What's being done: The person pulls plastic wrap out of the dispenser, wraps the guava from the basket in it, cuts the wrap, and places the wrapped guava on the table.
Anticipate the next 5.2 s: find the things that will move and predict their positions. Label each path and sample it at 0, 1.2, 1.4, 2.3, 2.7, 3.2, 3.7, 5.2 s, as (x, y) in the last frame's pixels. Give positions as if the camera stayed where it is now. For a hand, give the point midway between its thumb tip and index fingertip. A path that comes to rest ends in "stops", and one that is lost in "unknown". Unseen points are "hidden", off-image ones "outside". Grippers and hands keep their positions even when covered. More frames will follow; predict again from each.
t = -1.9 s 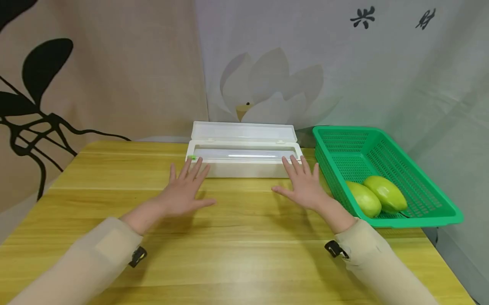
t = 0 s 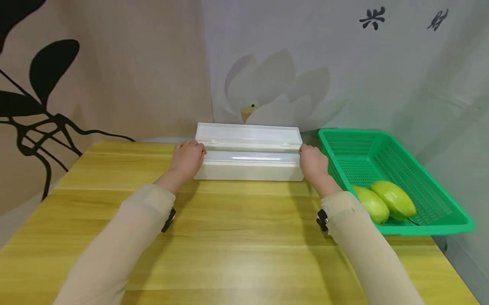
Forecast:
clear plastic wrap sheet: (251, 156) (251, 151) (251, 151) (254, 146) (254, 143) (256, 138) (256, 131) (262, 113)
left hand: (200, 155) (201, 143) (201, 143) (198, 128) (196, 122) (195, 111) (191, 102) (183, 67)
right hand: (297, 154) (292, 146) (292, 145) (302, 135) (306, 129) (313, 120) (320, 108) (343, 79)

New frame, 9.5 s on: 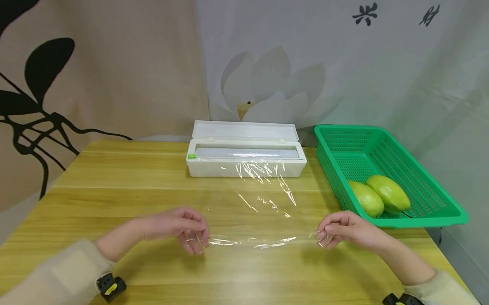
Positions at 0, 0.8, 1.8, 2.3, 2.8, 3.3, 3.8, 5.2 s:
clear plastic wrap sheet: (256, 203) (251, 221) stops
green guava: (389, 193) (389, 193) (389, 193) (389, 193) (389, 193) (385, 191) (386, 188) (339, 163)
left hand: (203, 235) (199, 283) (200, 242) stops
right hand: (318, 232) (307, 285) (295, 253) (315, 258) (383, 175) (383, 188) (385, 182) (340, 159)

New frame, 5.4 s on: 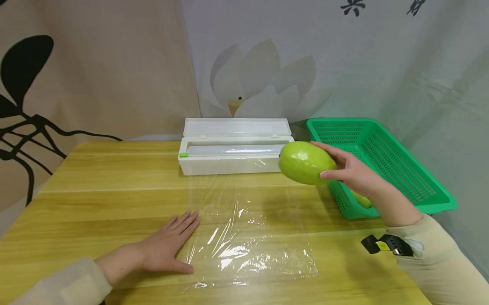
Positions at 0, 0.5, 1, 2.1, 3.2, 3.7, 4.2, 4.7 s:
clear plastic wrap sheet: (246, 222) (246, 222) (246, 222) (246, 222) (246, 222) (243, 213) stops
green guava: (307, 163) (256, 195) (245, 227) (245, 235) stops
left hand: (195, 242) (195, 242) (195, 242) (195, 242) (186, 253) (177, 286) (177, 283) (174, 278)
right hand: (309, 158) (257, 190) (245, 220) (250, 227) (303, 279) (303, 273) (307, 269) (310, 263)

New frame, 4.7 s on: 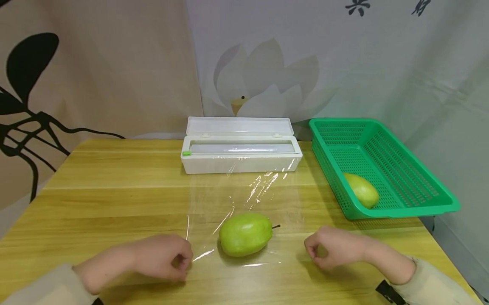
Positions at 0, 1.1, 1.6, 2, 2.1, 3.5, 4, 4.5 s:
clear plastic wrap sheet: (246, 210) (242, 201) (241, 195) (241, 194) (241, 193) (240, 185) (241, 186) (247, 184)
green guava: (245, 235) (243, 215) (242, 208) (243, 206) (242, 203) (241, 188) stops
left hand: (176, 275) (179, 218) (182, 206) (185, 205) (186, 204) (189, 192) unknown
right hand: (312, 262) (296, 207) (289, 201) (285, 201) (283, 200) (279, 188) (281, 191) (287, 182)

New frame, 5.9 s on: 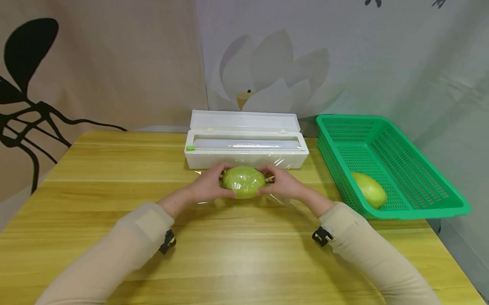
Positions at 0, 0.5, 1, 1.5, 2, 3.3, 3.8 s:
left hand: (231, 181) (230, 179) (229, 178) (229, 174) (229, 172) (224, 168) (185, 146)
right hand: (252, 182) (253, 181) (255, 180) (256, 175) (256, 173) (251, 172) (244, 159)

